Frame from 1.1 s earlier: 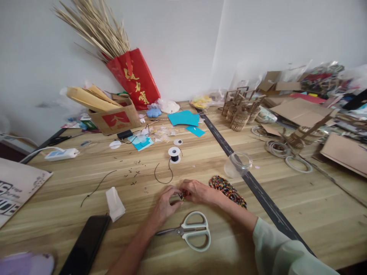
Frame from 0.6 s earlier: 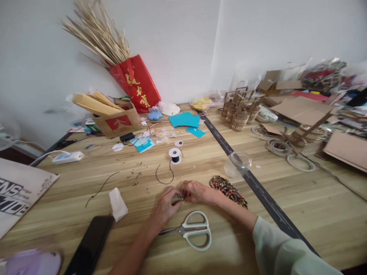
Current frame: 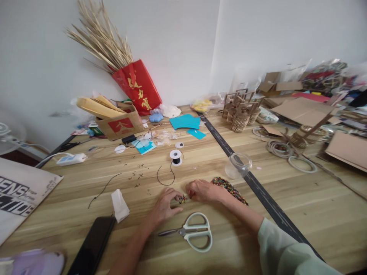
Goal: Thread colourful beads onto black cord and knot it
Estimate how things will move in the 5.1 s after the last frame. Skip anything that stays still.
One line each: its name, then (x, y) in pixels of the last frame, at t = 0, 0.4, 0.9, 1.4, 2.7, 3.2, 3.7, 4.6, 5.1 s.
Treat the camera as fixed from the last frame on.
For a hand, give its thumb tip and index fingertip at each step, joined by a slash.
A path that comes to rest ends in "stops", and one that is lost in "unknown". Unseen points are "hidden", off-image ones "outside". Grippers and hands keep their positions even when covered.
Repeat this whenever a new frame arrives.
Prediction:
black cord: (166, 185) (166, 185) (166, 185) (166, 185) (166, 185) (171, 183) (173, 179) (172, 180) (186, 189)
left hand: (181, 210)/(182, 199) (178, 205)/(181, 197) (181, 205)/(180, 199) (180, 204)/(181, 201) (178, 203)/(178, 203) (170, 188)/(171, 189) (173, 193)/(175, 183) (169, 186)/(170, 189) (171, 187)/(174, 179)
right hand: (195, 197)/(191, 198) (191, 197)/(186, 197) (188, 199)/(184, 199) (186, 200)/(183, 200) (188, 198)/(184, 200) (181, 186)/(178, 185) (181, 186)/(176, 182) (180, 187)/(170, 181) (182, 180)/(176, 182)

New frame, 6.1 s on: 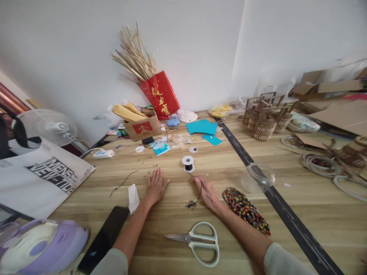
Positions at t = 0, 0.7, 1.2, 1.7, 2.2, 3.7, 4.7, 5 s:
black cord: (201, 189) (200, 190) (201, 189) (201, 190) (200, 191) (175, 195) (169, 194) (168, 193)
left hand: (168, 180)/(163, 171) (164, 184)/(161, 174) (167, 173)/(166, 165) (164, 176)/(155, 169) (178, 185)/(180, 175) (180, 175)/(183, 178) (172, 171)/(176, 174) (171, 171)/(174, 175)
right hand: (197, 179)/(192, 183) (195, 180)/(191, 186) (194, 181)/(191, 187) (194, 181)/(191, 187) (194, 182)/(190, 187) (160, 241)/(155, 230) (188, 163)/(183, 152) (183, 168)/(186, 159)

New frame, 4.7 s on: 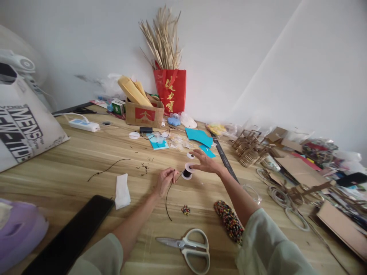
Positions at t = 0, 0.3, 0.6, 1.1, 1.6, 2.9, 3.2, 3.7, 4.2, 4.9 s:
black cord: (167, 193) (167, 192) (166, 191) (165, 199) (165, 201) (178, 181) (174, 185) (172, 195) (171, 194) (171, 220)
left hand: (178, 171)/(179, 175) (178, 171)/(179, 175) (177, 170)/(178, 175) (179, 177)/(182, 178) (181, 174)/(180, 182) (172, 185)/(174, 189) (178, 183)/(173, 187) (172, 200)/(166, 203) (154, 212)/(148, 223) outside
right hand: (192, 167)/(188, 155) (186, 170)/(189, 162) (197, 165)/(192, 154) (189, 169)/(191, 163) (187, 168)/(190, 165) (190, 166)/(192, 160) (197, 168)/(190, 158) (188, 168)/(189, 162) stops

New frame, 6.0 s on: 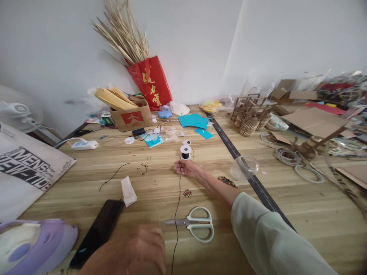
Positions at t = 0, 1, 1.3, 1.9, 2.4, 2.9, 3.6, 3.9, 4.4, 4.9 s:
black cord: (177, 208) (177, 202) (175, 204) (174, 198) (194, 200) (182, 207) (173, 184) (174, 188) (168, 203) (158, 186)
white-handled scissors: (192, 223) (192, 223) (192, 223) (192, 223) (192, 223) (192, 223) (192, 223) (192, 223) (192, 224) (204, 234)
right hand: (180, 161)/(177, 164) (174, 163)/(171, 166) (168, 168)/(167, 172) (172, 242)/outside (228, 255)/(244, 274) unknown

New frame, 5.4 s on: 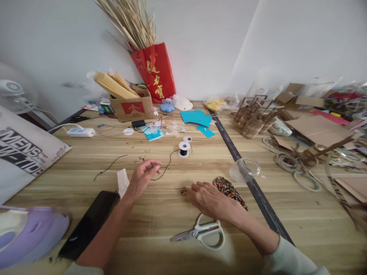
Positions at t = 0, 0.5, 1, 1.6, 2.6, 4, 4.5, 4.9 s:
black cord: (161, 176) (157, 178) (156, 173) (148, 181) stops
left hand: (160, 166)/(161, 166) (173, 198)/(172, 198) (159, 199)/(160, 200) (130, 193)/(134, 191) (172, 198)/(172, 193) (175, 196)/(180, 200) (182, 199)/(183, 198) (180, 208)/(179, 209)
right hand: (194, 200)/(193, 201) (176, 175)/(168, 171) (167, 163)/(161, 158) (169, 163)/(161, 158) (181, 202)/(180, 204) (192, 201)/(187, 200) (190, 203)/(183, 201) (192, 200)/(186, 198)

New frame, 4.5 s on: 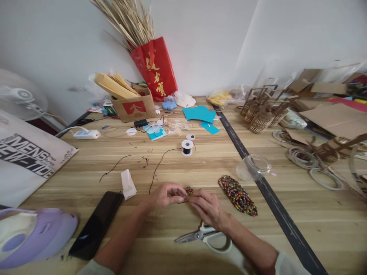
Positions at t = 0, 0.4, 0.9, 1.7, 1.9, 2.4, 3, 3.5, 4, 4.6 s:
black cord: (153, 181) (153, 181) (152, 183) (150, 187) (150, 188) (151, 185) (152, 180) stops
left hand: (185, 200)/(187, 198) (184, 209)/(183, 210) (181, 210)/(184, 207) (190, 204)/(185, 203) (190, 204)/(185, 203) (182, 196)/(181, 198) (182, 191)/(182, 195) (181, 188)/(180, 193) stops
right hand: (194, 204)/(187, 202) (195, 202)/(189, 199) (192, 205)/(186, 204) (190, 204)/(186, 203) (190, 203)/(187, 204) (197, 191)/(191, 182) (187, 198)/(187, 186) (182, 193)/(185, 192) (182, 192)/(185, 192) (191, 185)/(191, 183)

